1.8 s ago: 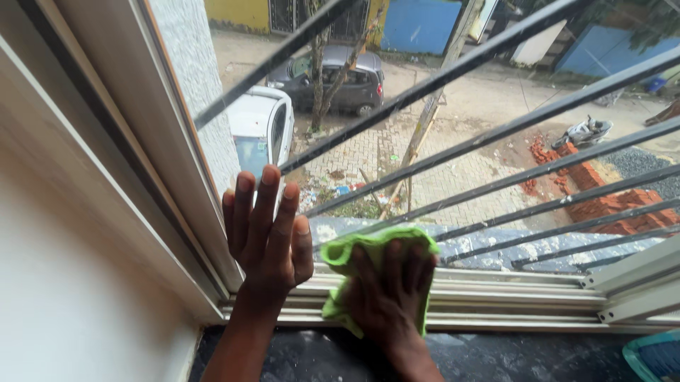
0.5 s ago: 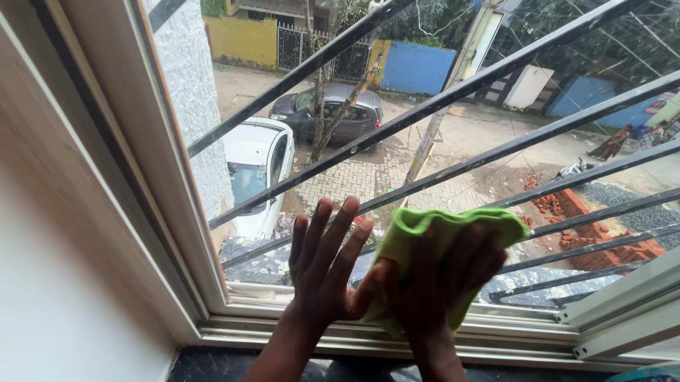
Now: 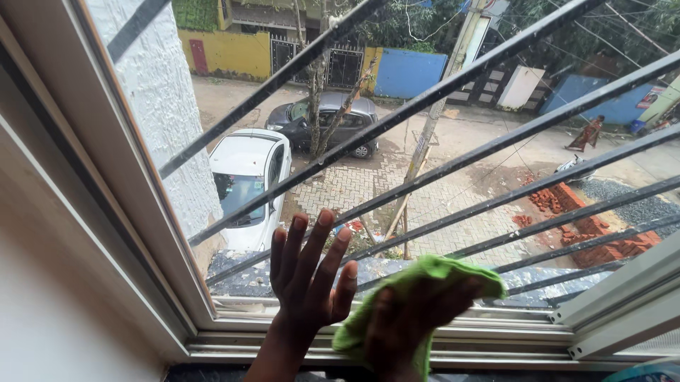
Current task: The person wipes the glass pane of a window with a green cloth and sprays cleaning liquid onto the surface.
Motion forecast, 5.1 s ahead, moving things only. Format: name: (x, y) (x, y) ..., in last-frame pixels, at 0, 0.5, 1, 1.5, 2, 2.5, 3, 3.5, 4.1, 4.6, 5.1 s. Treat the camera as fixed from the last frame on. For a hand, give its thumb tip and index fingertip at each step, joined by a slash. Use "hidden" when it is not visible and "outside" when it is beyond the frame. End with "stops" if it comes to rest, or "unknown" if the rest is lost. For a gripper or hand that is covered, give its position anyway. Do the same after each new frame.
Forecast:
green cloth: (414, 310) (468, 282) (444, 263) (408, 312) (463, 296) (504, 259) (454, 289) (481, 307) (549, 307) (553, 280) (538, 325)
left hand: (347, 263)/(344, 229) (342, 257)/(343, 229) (339, 259)/(341, 232) (342, 260)/(343, 231) (340, 257)/(344, 231) (339, 259)/(340, 231) (397, 262)/(394, 238) (411, 249)/(411, 220) (411, 250)/(412, 221) (479, 274)/(495, 247) (478, 275)/(492, 248)
right hand: (385, 296)/(442, 275) (432, 273)/(494, 249) (389, 256)/(440, 224) (365, 299)/(409, 275) (441, 278)/(511, 266) (449, 255)/(528, 229) (398, 287)/(432, 255) (442, 288)/(514, 279) (525, 292)/(590, 276) (488, 272)/(546, 241) (520, 304)/(581, 293)

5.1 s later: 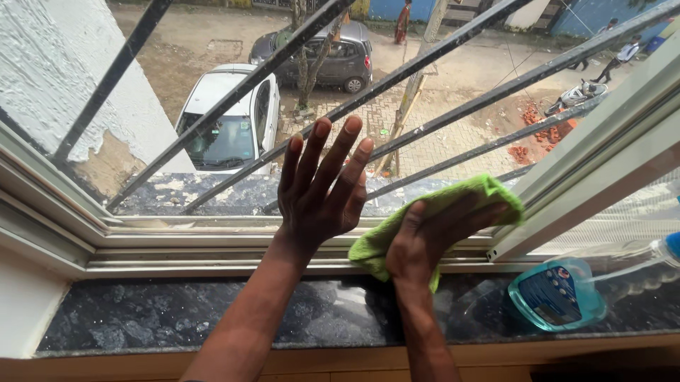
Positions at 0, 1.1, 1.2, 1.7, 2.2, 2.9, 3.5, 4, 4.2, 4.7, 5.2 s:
green cloth: (436, 227) (364, 218) (382, 215) (301, 157) (317, 215) (205, 193) (213, 121) (211, 190) (181, 128) (174, 217) outside
left hand: (357, 173)/(368, 140) (246, 158)/(260, 131) (215, 165)/(236, 143) (153, 168)/(155, 135) (118, 164)/(109, 137) (90, 185)/(56, 137) (64, 195)/(30, 145) (52, 208)/outside (61, 217)/outside (42, 220)/outside outside
right hand: (419, 207)/(484, 192) (320, 215)/(342, 186) (338, 213)/(370, 177) (255, 165)/(275, 126) (286, 220)/(285, 178) (152, 202)/(120, 171) (176, 144)/(167, 92) (177, 196)/(169, 153) (138, 141)/(130, 85) (127, 233)/(102, 207) outside

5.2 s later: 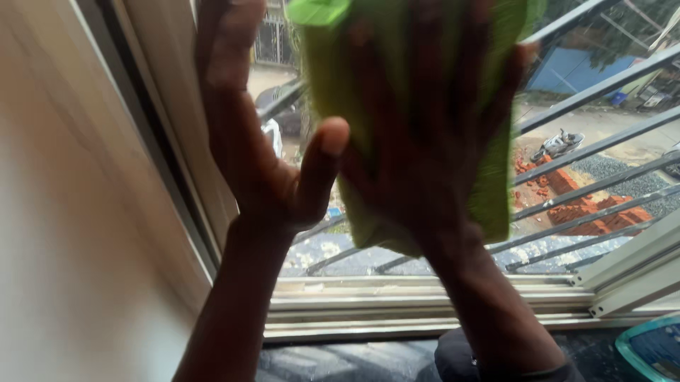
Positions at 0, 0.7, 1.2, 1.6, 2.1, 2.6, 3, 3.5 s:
green cloth: (416, 117) (638, 105) (502, 117) outside outside outside outside outside
left hand: (350, 129)/(264, 19) (345, 86)/(323, 20) (381, 78)/(340, 3) (381, 70)/outside outside outside outside outside
right hand: (328, 129)/(370, 30) (602, 80)/outside (415, 127)/(456, 36) (642, 129)/outside (572, 79)/outside outside outside outside

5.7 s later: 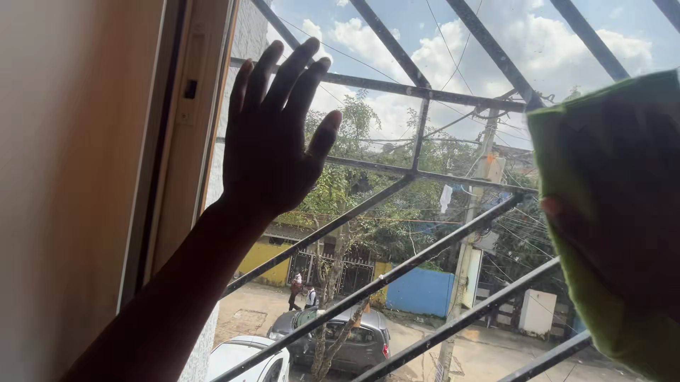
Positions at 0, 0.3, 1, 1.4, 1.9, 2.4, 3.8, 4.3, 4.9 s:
green cloth: (614, 218) (608, 197) (430, 125) (386, 147) (450, 121) (538, 64) (393, 11) outside outside
left hand: (334, 115)/(318, 64) (337, 115)/(320, 64) (294, 83)/(256, 18) (290, 87)/(245, 12) (293, 102)/(265, 50) (310, 35)/(291, 3) outside (325, 4)/outside outside
right hand: (553, 199)/(563, 151) (552, 133)/(597, 83) (337, 95)/(338, 10) (279, 142)/(270, 56) (357, 86)/(349, 19) outside (284, 9)/outside outside outside

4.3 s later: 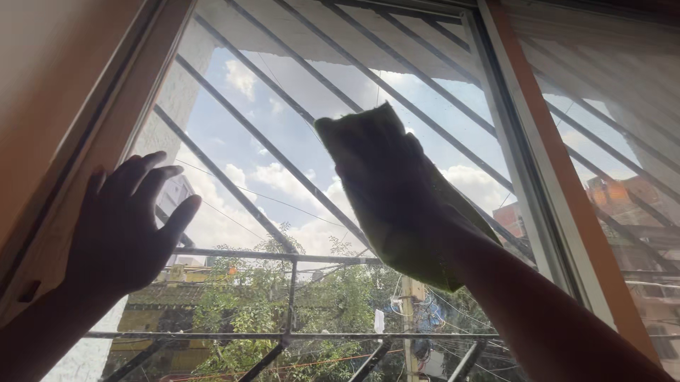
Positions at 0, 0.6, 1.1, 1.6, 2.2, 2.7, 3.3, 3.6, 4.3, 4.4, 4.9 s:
green cloth: (402, 196) (494, 211) (380, 200) (477, 191) (405, 196) (318, 211) (328, 196) (246, 203) (306, 205) (336, 204) (488, 213)
left hand: (193, 203)/(168, 173) (297, 167)/(276, 121) (294, 169)/(272, 127) (294, 170)/(273, 130) (219, 169)/(212, 130) (217, 173)/(211, 134) (211, 175)/(192, 133) (184, 160)/(148, 105) (197, 179)/(183, 138) (196, 182)/(180, 143) (197, 185)/(181, 145)
right hand: (345, 157)/(326, 137) (474, 147)/(477, 146) (314, 170)/(309, 139) (434, 135)/(440, 128) (370, 158)/(367, 135) (235, 159)/(261, 174) (282, 136)/(293, 137) (158, 157)/(179, 154) (232, 159)/(240, 152) (279, 159)/(282, 153) (449, 136)/(450, 137)

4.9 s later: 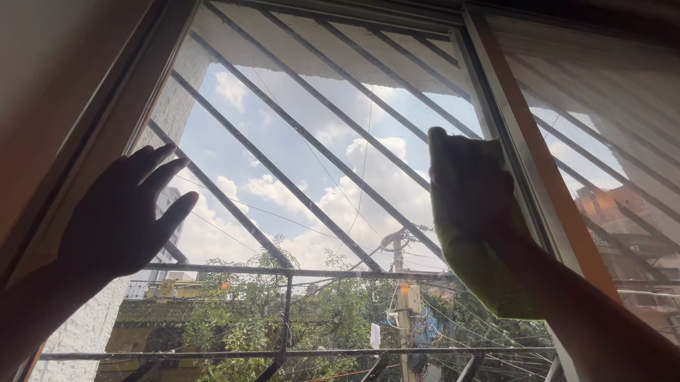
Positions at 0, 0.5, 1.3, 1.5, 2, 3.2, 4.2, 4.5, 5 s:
green cloth: (483, 223) (454, 228) (379, 240) (438, 236) (486, 246) (371, 239) (299, 262) (277, 259) (148, 340)
left hand: (192, 199)/(177, 160) (194, 197)/(179, 159) (267, 216)/(270, 179) (269, 215)/(272, 178) (266, 216)/(267, 180) (177, 220)/(159, 178) (123, 235)/(120, 202) (133, 259)/(105, 214) (125, 266)/(100, 221)
right hand: (443, 148)/(443, 148) (413, 164)/(418, 162) (332, 186)/(332, 179) (391, 173)/(391, 169) (450, 179)/(458, 173) (327, 182)/(337, 167) (241, 216)/(226, 199) (229, 212)/(227, 181) (44, 277)/(79, 239)

